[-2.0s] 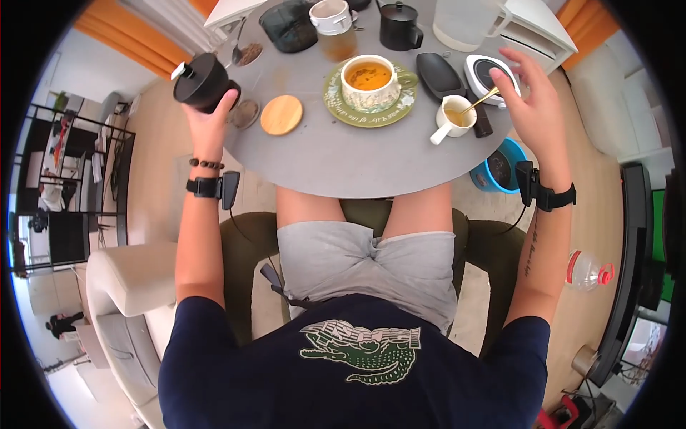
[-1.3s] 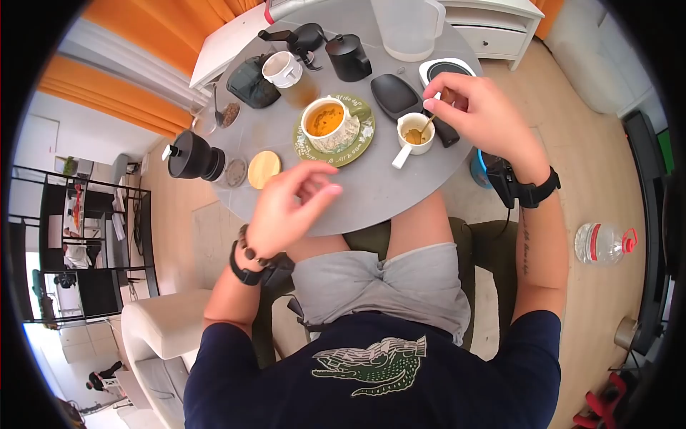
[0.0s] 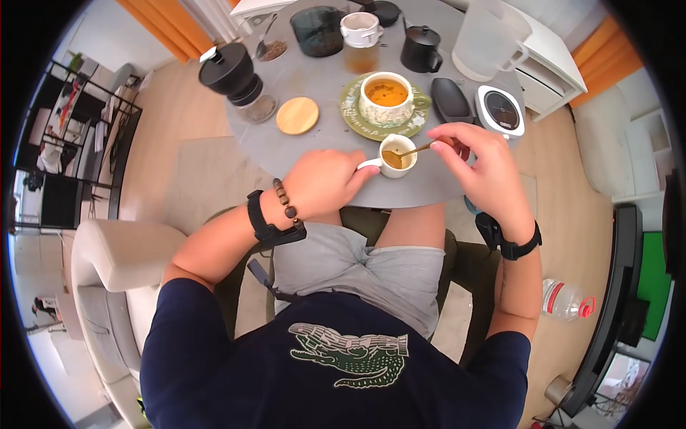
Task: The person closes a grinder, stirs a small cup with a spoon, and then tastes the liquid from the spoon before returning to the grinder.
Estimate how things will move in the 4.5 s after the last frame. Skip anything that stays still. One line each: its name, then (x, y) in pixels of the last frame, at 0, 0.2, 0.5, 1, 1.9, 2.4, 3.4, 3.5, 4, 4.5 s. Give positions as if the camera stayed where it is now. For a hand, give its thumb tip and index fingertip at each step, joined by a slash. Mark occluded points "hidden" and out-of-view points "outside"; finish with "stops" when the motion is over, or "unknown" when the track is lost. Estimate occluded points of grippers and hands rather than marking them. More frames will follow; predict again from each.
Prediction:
small white cup with straight handle: (397, 156) (385, 156) (382, 155) (381, 155) (377, 160) (384, 158) stops
gold spoon: (413, 151) (399, 154) (399, 153) (400, 148) (400, 147) (402, 148) (401, 147) (399, 150) (399, 147) (404, 146)
left hand: (374, 171)/(352, 174) (362, 167)/(342, 173) (362, 163)/(343, 176) (360, 164)/(349, 180) (335, 120)/(328, 151) (359, 166)/(352, 164) (353, 136)/(351, 164) (354, 135)/(350, 163) (357, 140)/(346, 168) (357, 153)/(350, 171)
right hand: (438, 145)/(436, 134) (415, 154)/(411, 143) (416, 150)/(411, 141) (417, 148)/(412, 140) (417, 146)/(413, 139) (416, 151)/(415, 143) (421, 144)/(420, 136) (415, 149)/(412, 142) (418, 143)/(416, 136) (423, 138)/(421, 130)

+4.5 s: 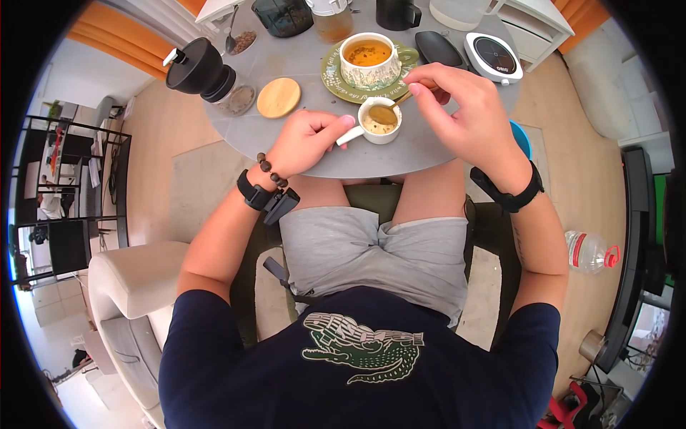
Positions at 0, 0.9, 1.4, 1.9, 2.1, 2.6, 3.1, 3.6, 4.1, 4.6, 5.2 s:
right hand: (416, 86)/(413, 78) (416, 90)/(412, 84) (409, 95)/(409, 92) (412, 96)/(410, 89) (420, 90)/(419, 86) (417, 88)/(414, 85) (418, 85)/(418, 81) (417, 87)/(415, 80) (417, 86)/(416, 78) (426, 81)/(426, 79) (416, 88)/(411, 84)

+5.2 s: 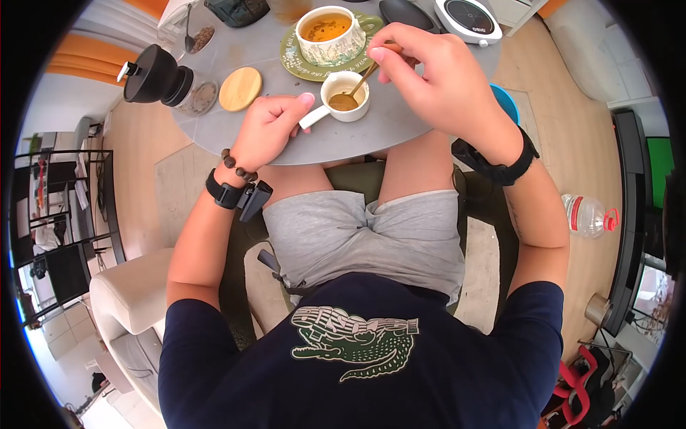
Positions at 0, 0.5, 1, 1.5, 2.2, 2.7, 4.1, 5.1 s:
gold spoon: (359, 85) (358, 83) (354, 76) (355, 75) (355, 74) (367, 68) (366, 78) (350, 74)
right hand: (378, 54)/(373, 51) (379, 50)/(376, 50) (383, 44)/(379, 42) (381, 46)/(378, 43) (379, 44)/(378, 41) (386, 42)/(387, 42) (379, 56)/(377, 50) (376, 58)/(373, 51)

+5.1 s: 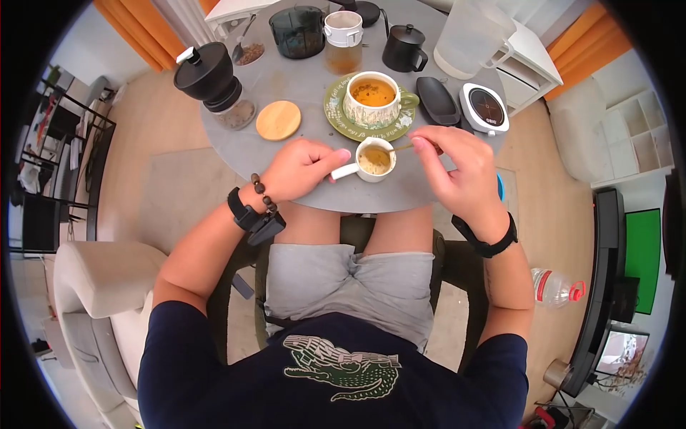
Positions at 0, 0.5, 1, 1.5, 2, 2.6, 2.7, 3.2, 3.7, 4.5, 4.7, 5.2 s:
gold spoon: (394, 149) (397, 146) (403, 141) (400, 140) (406, 140) (406, 138) (406, 140) (409, 142) (402, 149) stops
left hand: (346, 156)/(329, 178) (343, 156)/(325, 177) (345, 170)/(329, 176) (350, 177)/(328, 179) (347, 172)/(333, 176) (344, 165)/(331, 178) (344, 164)/(332, 178) (344, 165)/(333, 179) (347, 167)/(335, 178) stops
right hand: (419, 142)/(418, 136) (419, 143)/(416, 134) (434, 139)/(430, 134) (436, 137)/(430, 130) (436, 142)/(433, 134) (430, 140)/(429, 131) (429, 142)/(428, 133) (430, 144)/(428, 134) (421, 147)/(419, 139) (423, 148)/(421, 138) (424, 148)/(421, 138) (420, 144)/(421, 137)

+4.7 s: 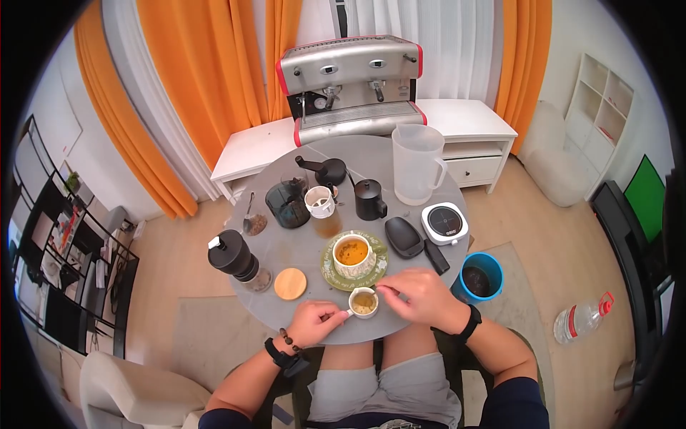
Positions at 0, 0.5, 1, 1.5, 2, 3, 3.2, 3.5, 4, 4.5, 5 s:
gold spoon: (373, 294) (371, 297) (373, 293) (373, 297) (371, 294) (352, 245) (358, 244) (362, 247) (371, 243) (378, 239) (383, 267)
left hand: (346, 315)/(338, 322) (345, 315)/(339, 320) (344, 316)/(336, 320) (344, 314)/(335, 319) (346, 312)/(335, 317) (342, 313)/(327, 320) stops
right hand: (385, 291)/(381, 286) (382, 290)/(382, 285) (383, 285)/(384, 282) (383, 288)/(382, 284) (387, 288)/(384, 284) (365, 236)/(365, 230) (368, 229)/(370, 229) (373, 230)/(372, 233) (394, 224)/(391, 227) (401, 222)/(397, 224) (409, 240)/(404, 243)

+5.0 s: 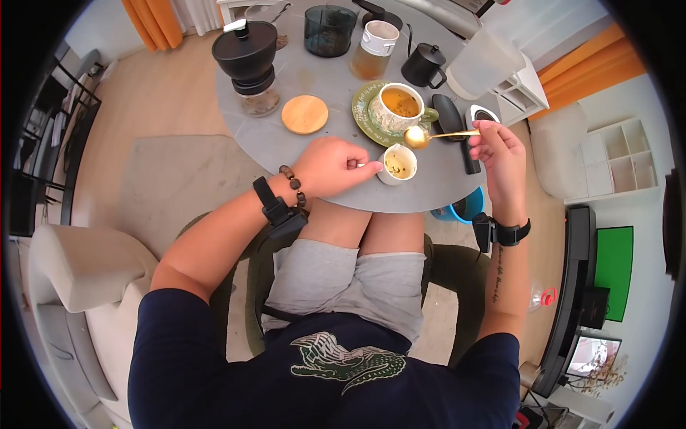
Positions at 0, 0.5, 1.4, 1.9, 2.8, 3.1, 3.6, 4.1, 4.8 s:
gold spoon: (439, 135) (434, 158) (441, 157) (437, 159) (443, 161) (446, 162) (446, 167) (447, 169) (447, 139)
left hand: (377, 169)/(346, 174) (376, 165)/(349, 173) (482, 311)/(512, 318) (489, 399)/(506, 387) (443, 405)/(463, 417) (396, 194)/(437, 181) (379, 164)/(408, 161) (366, 140)/(347, 165) (371, 158)/(359, 159)
right hand: (486, 123)/(474, 123) (465, 161)/(464, 152) (470, 158)/(468, 150) (468, 157)/(466, 150) (472, 160)/(471, 152) (473, 160)/(473, 152) (467, 164)/(466, 156) (465, 166)/(464, 159) (483, 140)/(476, 132)

